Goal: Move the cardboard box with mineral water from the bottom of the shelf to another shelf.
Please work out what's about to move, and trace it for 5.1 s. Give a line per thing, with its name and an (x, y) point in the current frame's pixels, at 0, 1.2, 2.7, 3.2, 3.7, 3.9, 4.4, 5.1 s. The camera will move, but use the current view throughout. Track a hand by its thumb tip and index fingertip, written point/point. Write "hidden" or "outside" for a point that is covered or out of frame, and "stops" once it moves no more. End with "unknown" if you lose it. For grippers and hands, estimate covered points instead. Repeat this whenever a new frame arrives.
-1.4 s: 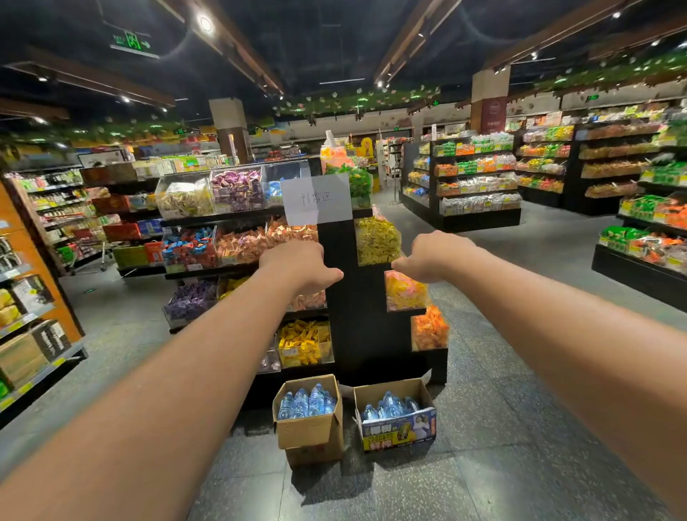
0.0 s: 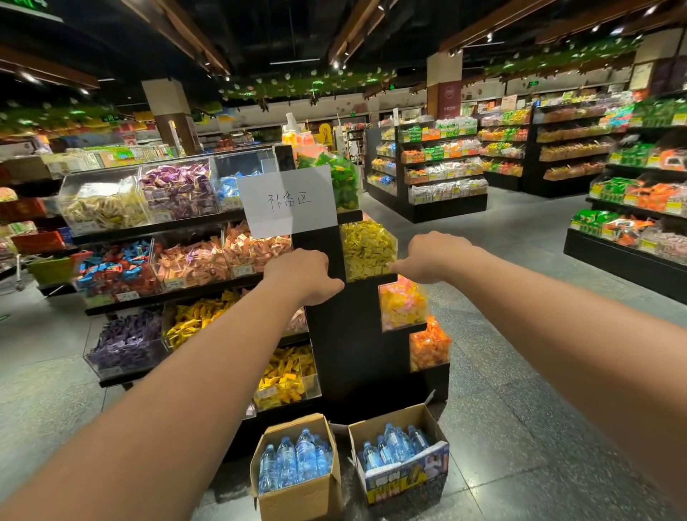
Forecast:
left hand: (342, 278)/(323, 270) (313, 250)/(300, 249) (298, 250)/(291, 250) (268, 272)/(262, 271) (272, 347)/(267, 348) (271, 383)/(266, 384) (272, 417)/(265, 419) (260, 464)/(251, 475)
right hand: (389, 260)/(411, 257) (346, 239)/(363, 243) (328, 242)/(339, 241) (293, 268)/(306, 267) (295, 344)/(307, 347) (298, 378)/(307, 381) (311, 406)/(320, 409) (338, 450)/(346, 451)

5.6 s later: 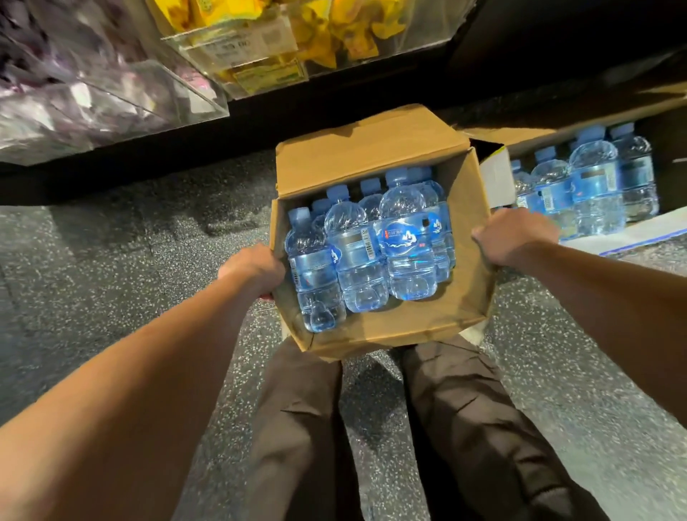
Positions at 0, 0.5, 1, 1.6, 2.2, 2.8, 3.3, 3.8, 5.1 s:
plain brown cardboard box of water bottles: (380, 241) (381, 272) (425, 346) outside outside outside outside outside outside
left hand: (274, 264)/(273, 282) (258, 255)/(251, 269) (335, 280)/(310, 273) (514, 519)/(500, 498) outside outside outside outside outside
right hand: (487, 223)/(506, 224) (500, 316)/(508, 330) (541, 481)/(536, 501) outside outside outside outside outside outside

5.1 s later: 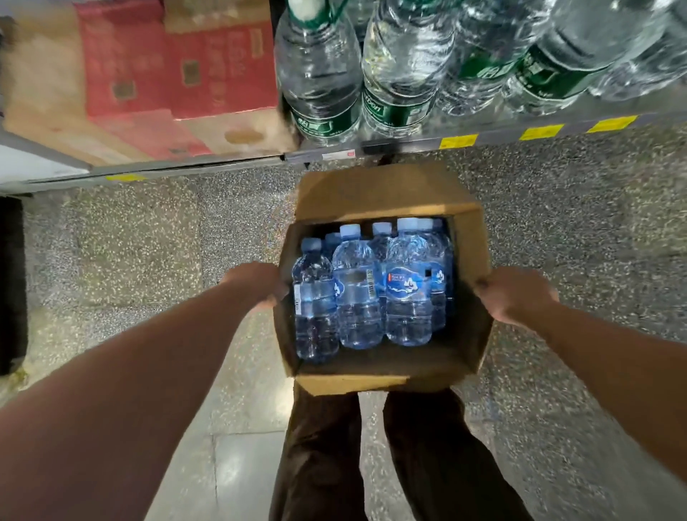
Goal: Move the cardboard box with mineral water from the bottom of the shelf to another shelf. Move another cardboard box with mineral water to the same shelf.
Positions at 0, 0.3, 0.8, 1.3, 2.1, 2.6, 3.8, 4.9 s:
plain brown cardboard box of water bottles: (382, 284) (393, 255) (393, 231) (379, 233) (379, 233) (379, 233) hidden hidden
left hand: (280, 286)/(269, 290) (296, 247)/(286, 251) (295, 220)/(291, 218) (322, 192)/(306, 187) outside unknown
right hand: (485, 285)/(495, 296) (477, 251)/(491, 258) (472, 228)/(485, 228) (450, 184)/(454, 186) unknown

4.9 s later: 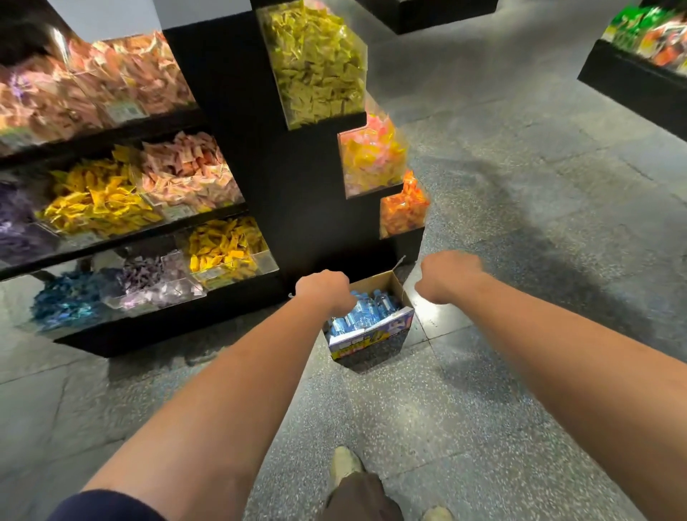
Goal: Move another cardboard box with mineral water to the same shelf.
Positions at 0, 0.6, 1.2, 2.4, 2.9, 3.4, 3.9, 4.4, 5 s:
blue printed cardboard box of water bottles: (368, 317) (368, 317) (368, 317) (364, 312) (366, 316) (368, 320) (369, 314) (373, 302) (395, 309)
left hand: (350, 294)/(341, 297) (319, 261)/(314, 265) (339, 272)/(334, 280) (316, 318)/(315, 327) (317, 325)/(311, 338) unknown
right hand: (424, 278)/(428, 274) (385, 239)/(388, 240) (390, 244)/(395, 246) (401, 289)/(407, 294) (400, 293)/(415, 297) (398, 290)/(414, 295) (403, 292)/(417, 296) (419, 284)/(431, 292) (455, 314)/(463, 328)

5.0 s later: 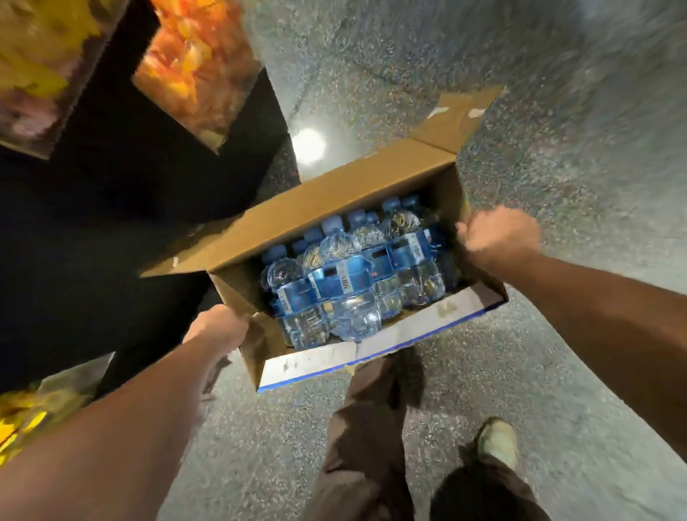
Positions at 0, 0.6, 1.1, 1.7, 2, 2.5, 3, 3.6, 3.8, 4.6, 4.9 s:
blue printed cardboard box of water bottles: (356, 274) (522, 377) outside outside outside outside outside outside outside outside outside
left hand: (244, 311)/(238, 331) (390, 321)/(368, 319) (587, 421)/(562, 409) outside outside outside outside outside outside outside outside
right hand: (460, 218)/(481, 227) outside outside outside outside outside outside outside outside outside outside

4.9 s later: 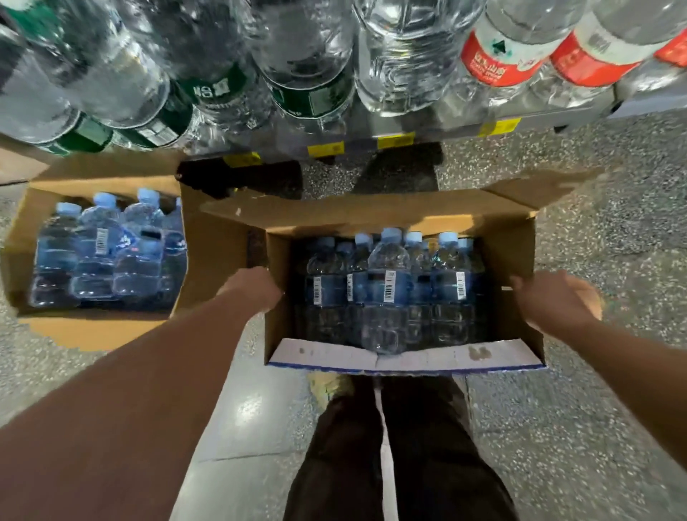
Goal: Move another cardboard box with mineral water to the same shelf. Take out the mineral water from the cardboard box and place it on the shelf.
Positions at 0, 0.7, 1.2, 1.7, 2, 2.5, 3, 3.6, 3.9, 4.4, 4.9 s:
blue printed cardboard box of water bottles: (399, 288) (376, 237) (372, 227) (372, 227) (372, 227) (372, 227) (372, 227) (372, 227) (372, 227) (372, 227) hidden
small water bottle with blue cap and label: (388, 289) (388, 289) (388, 289) (367, 233) (366, 234) (356, 222) (279, 219) hidden hidden hidden hidden
small water bottle with blue cap and label: (452, 287) (452, 287) (452, 287) (418, 232) (421, 232) (427, 213) (388, 210) hidden hidden hidden hidden
left hand: (274, 289)/(263, 299) (284, 242)/(274, 248) (360, 235)/(334, 231) (387, 238)/(348, 224) (385, 236)/(349, 221) (379, 216)/(337, 199) (302, 211)/(279, 203) unknown
right hand: (514, 270)/(528, 291) (456, 223)/(477, 230) (438, 234)/(447, 229) (397, 248)/(416, 236) (403, 246)/(420, 232) (409, 227)/(430, 205) (367, 222)/(383, 202) unknown

